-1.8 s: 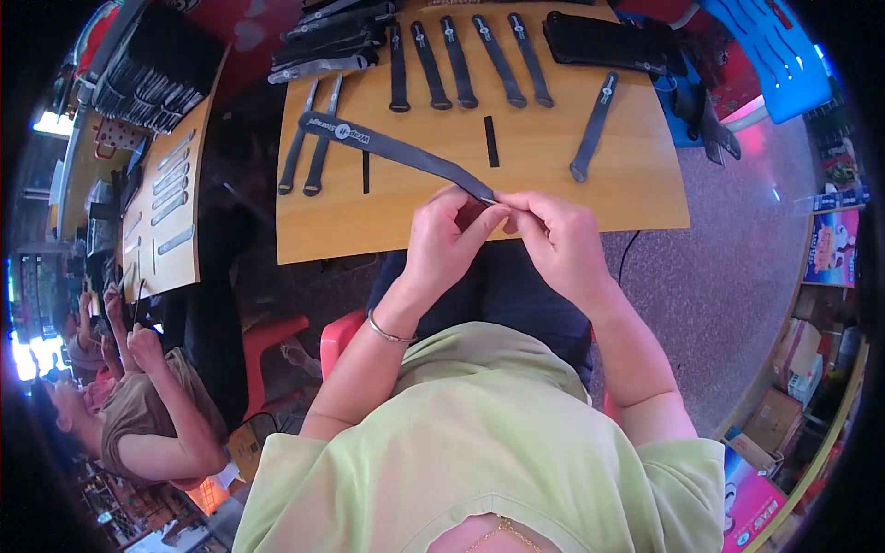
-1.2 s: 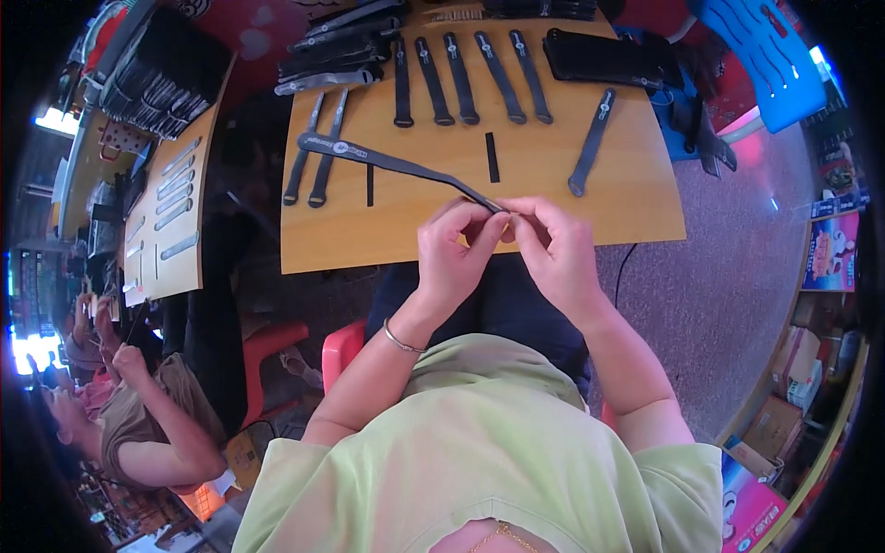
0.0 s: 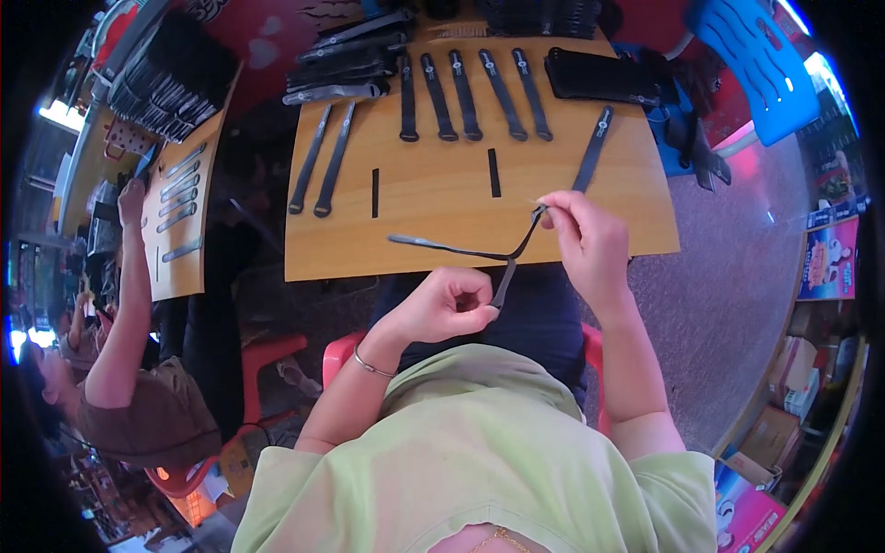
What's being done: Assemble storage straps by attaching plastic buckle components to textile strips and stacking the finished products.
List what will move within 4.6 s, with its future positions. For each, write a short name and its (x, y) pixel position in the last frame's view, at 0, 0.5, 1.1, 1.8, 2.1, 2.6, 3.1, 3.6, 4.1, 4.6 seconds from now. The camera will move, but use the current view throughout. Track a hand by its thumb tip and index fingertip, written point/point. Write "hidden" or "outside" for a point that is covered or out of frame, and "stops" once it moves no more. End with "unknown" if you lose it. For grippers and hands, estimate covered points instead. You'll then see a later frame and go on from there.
black strap with white logo: (491, 256) (417, 245) (484, 219) (629, 225) (696, 201) (681, 130) (624, 175) stops
black strap with white logo: (502, 286) hidden hidden (598, 257) (622, 266) (498, 261) (501, 242) (594, 274) (534, 251) (666, 229)
left hand: (500, 308)/(478, 313) (475, 255)/(471, 214) (484, 246)/(508, 238) (585, 279)/(572, 300) (570, 305)/(551, 324) (484, 297)/(498, 313) (472, 278)/(504, 265) (560, 310)/(577, 306) (471, 289)/(478, 282) (495, 305)/(502, 306)
right hand: (556, 204)/(554, 195) (516, 259)/(514, 249) (499, 288)/(495, 239) (665, 187)/(658, 183) (736, 161)/(729, 156) (701, 171)/(705, 164) (617, 228)/(632, 191) (614, 234)/(617, 185) (583, 232)/(590, 218) (683, 205)/(682, 206)

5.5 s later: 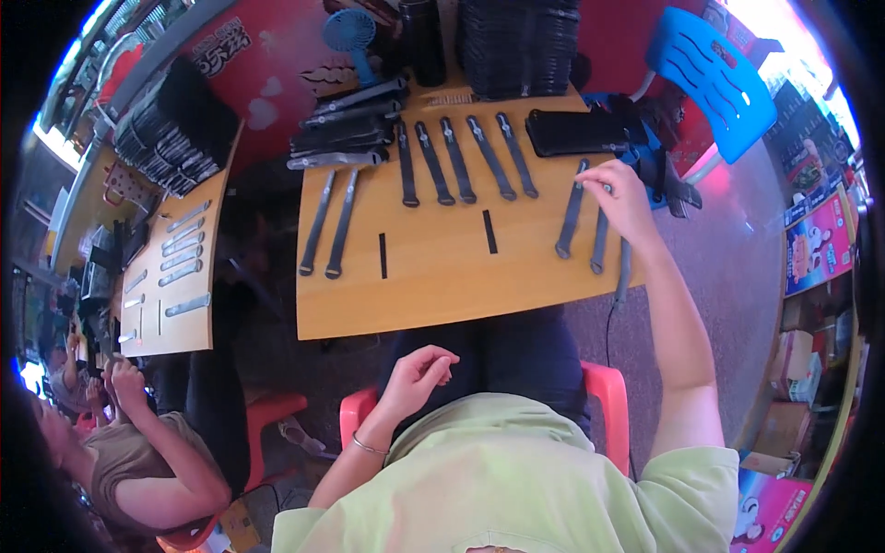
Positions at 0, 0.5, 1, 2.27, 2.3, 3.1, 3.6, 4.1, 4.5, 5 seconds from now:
thin wooden stick: hidden hidden (576, 192) (576, 192) (576, 192) (576, 192) (576, 192) (576, 192) (569, 180) (564, 174)
left hand: (450, 357)/(458, 358) (440, 348)/(449, 353) (414, 369)/(407, 342) (439, 396)/(438, 380) (447, 401)/(447, 384) (404, 363)/(416, 347) (422, 308)/(428, 299) (444, 303)/(451, 297) (455, 303)/(460, 298) (468, 307)/(475, 303)
right hand: (596, 178)/(591, 175) (571, 207)/(559, 201) (542, 338)/(545, 312) (504, 367)/(503, 339) (493, 376)/(490, 348) (536, 371)/(529, 351) (585, 234)/(583, 224) (599, 182)/(594, 173) (595, 168)/(593, 164) (588, 182)/(598, 169)

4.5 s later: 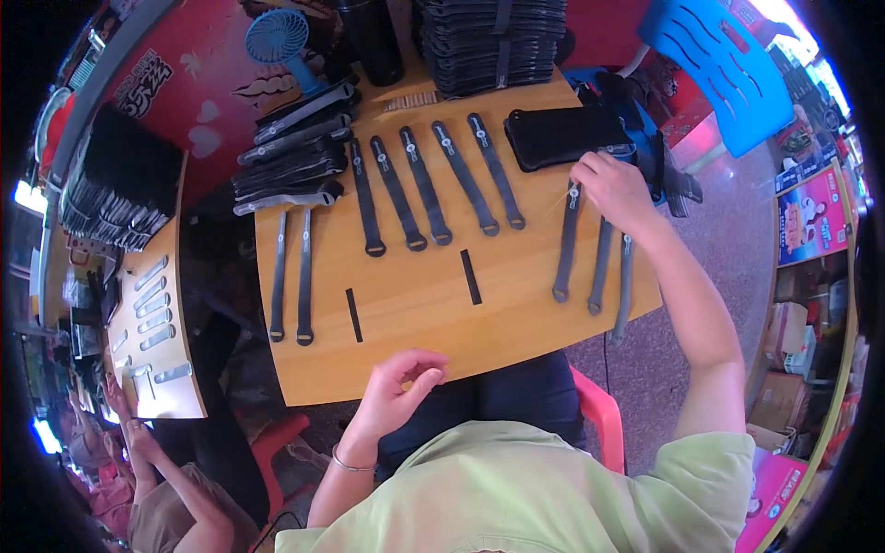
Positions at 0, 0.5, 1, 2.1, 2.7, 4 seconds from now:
black strap with white logo: (568, 238) (575, 239) (570, 243) (431, 302) (414, 282) (412, 277)
left hand: (440, 369)/(445, 359) (455, 373)/(461, 363) (486, 375)/(493, 366) (374, 327)/(374, 308) (352, 293)/(347, 285) (351, 289)/(345, 284)
right hand: (591, 181)/(588, 176) (582, 195)/(593, 177) (569, 200)/(583, 178) (493, 281)/(484, 273) (481, 256)/(491, 248) (477, 252)/(495, 239)

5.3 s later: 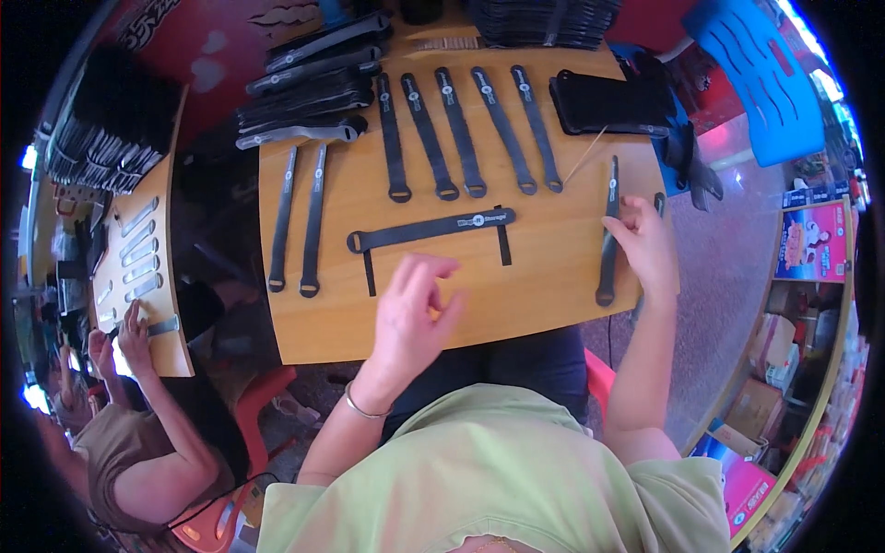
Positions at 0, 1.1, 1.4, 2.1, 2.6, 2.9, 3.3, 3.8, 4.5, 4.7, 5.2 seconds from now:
black strap with white logo: (610, 232) (426, 240) (428, 238) stops
black strap with white logo: (658, 207) (658, 207) (658, 207) (658, 207) (658, 207) (658, 207) (658, 207) (658, 207) (658, 207) (658, 207) (653, 242)
left hand: (466, 293)/(456, 261) (359, 257)/(358, 242) (357, 252)/(357, 240) (356, 250)/(353, 240) (358, 249)/(355, 239) (356, 250)/(353, 240) (356, 249)/(353, 240) (355, 248)/(353, 240) (355, 248)/(353, 242) (358, 248)/(353, 240) (369, 264)/(354, 249)
right hand: (612, 216)/(623, 199) (520, 226)/(514, 211) (518, 227)/(526, 216) (514, 226)/(524, 219) (512, 224)/(525, 216) (511, 226)/(522, 218) (511, 220)/(522, 214) (509, 219)/(523, 214) (507, 220)/(523, 214) (511, 221)/(527, 214) (653, 241)/(670, 226)

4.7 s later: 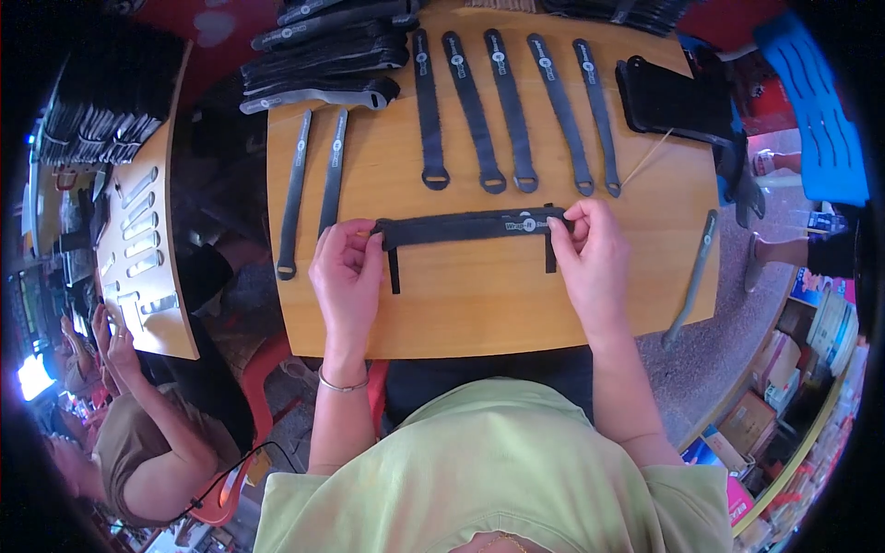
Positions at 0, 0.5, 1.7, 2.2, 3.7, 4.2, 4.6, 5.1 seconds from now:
black strap with white logo: (694, 278) (701, 264) (499, 275) (511, 299) (461, 239) stops
left hand: (380, 235)/(375, 226) (393, 259)/(376, 242) (412, 297)/(415, 280) (455, 316)/(453, 281) (380, 240)/(378, 236) stops
right hand: (558, 220)/(578, 217) (698, 259)/(716, 246) (575, 257)/(566, 243) (569, 271)/(562, 256) (567, 230)/(581, 218) (563, 231)/(578, 224) (562, 227)/(575, 222) (560, 227)/(570, 220)

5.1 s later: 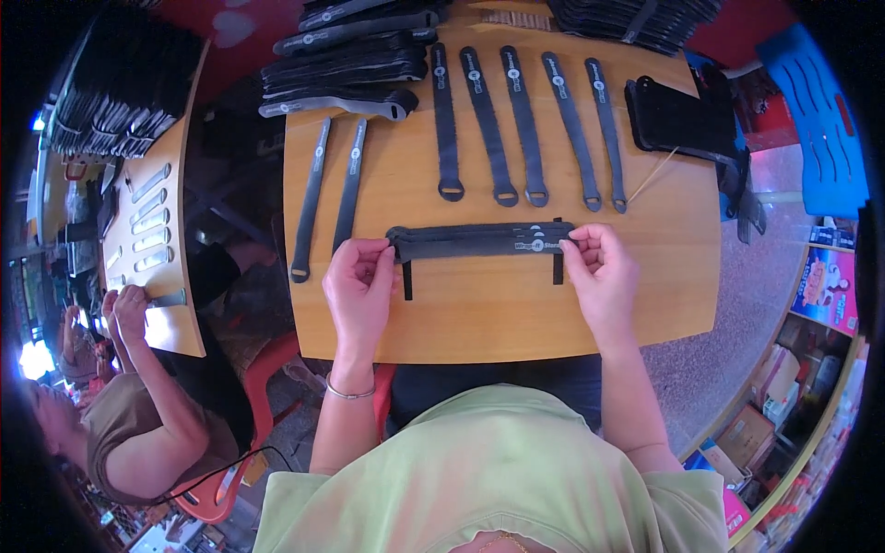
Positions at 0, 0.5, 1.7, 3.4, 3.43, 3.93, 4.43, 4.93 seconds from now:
black strap with white logo: (310, 199) (310, 199) (310, 199) (310, 199) (310, 199) (310, 199) (310, 199) (249, 243)
thin wooden stick: (651, 176) (651, 176) (651, 176) (647, 199) (644, 199) hidden hidden hidden
left hand: (392, 248)/(389, 245) (391, 248)/(388, 246) (395, 249)/(388, 247) (472, 302)/(474, 267) (479, 304)/(480, 264) (516, 313)/(517, 255) (318, 238)/(284, 215) (271, 289)/(267, 285)
right hand: (568, 240)/(579, 234) (567, 240)/(583, 229) (568, 241)/(585, 226) (663, 200)/(665, 192) (660, 203)/(662, 196) (553, 281)/(551, 246) (577, 266)/(574, 241) (552, 290)/(561, 250)

